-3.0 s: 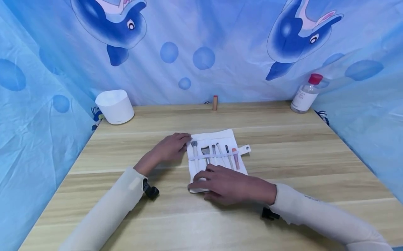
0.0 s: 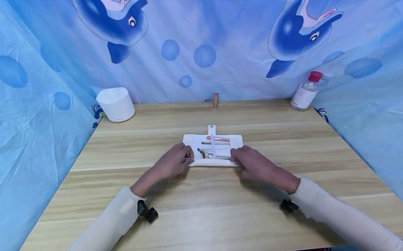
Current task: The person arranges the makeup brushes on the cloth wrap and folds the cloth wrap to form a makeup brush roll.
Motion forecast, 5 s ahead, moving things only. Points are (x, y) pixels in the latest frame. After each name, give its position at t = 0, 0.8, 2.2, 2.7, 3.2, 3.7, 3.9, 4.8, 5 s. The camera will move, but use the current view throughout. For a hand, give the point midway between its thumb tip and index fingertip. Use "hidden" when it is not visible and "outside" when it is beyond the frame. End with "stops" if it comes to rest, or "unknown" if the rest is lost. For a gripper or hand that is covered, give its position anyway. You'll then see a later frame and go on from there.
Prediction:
pink makeup brush with orange bristles: (218, 139) (217, 138) (219, 141) (220, 141) (218, 144) (218, 144) (218, 144) (217, 149) (217, 150)
left hand: (189, 160) (188, 165) (191, 152) (191, 156) (190, 152) (192, 150) (192, 151) (196, 156) (195, 155)
right hand: (237, 165) (232, 165) (233, 158) (233, 158) (232, 156) (231, 153) (229, 158) (229, 157) (228, 155)

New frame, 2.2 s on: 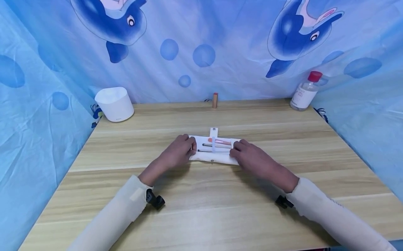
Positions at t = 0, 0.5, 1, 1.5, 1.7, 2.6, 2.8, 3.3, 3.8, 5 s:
white cloth brush wrap: (213, 151) (215, 151) (215, 151) (215, 152) (214, 151) (216, 155) stops
pink makeup brush with orange bristles: (219, 142) (219, 141) (218, 145) (218, 145) (217, 145) (216, 149) (217, 150) hidden hidden hidden
left hand: (190, 152) (190, 156) (190, 152) (192, 150) (192, 151) (195, 156) (195, 156) (194, 157) (196, 156) (201, 157)

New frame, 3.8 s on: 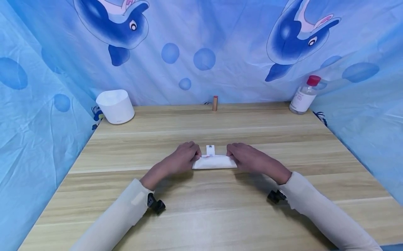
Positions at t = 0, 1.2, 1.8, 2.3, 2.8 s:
right hand: (228, 158) (226, 161) (213, 156) (215, 156) (215, 160)

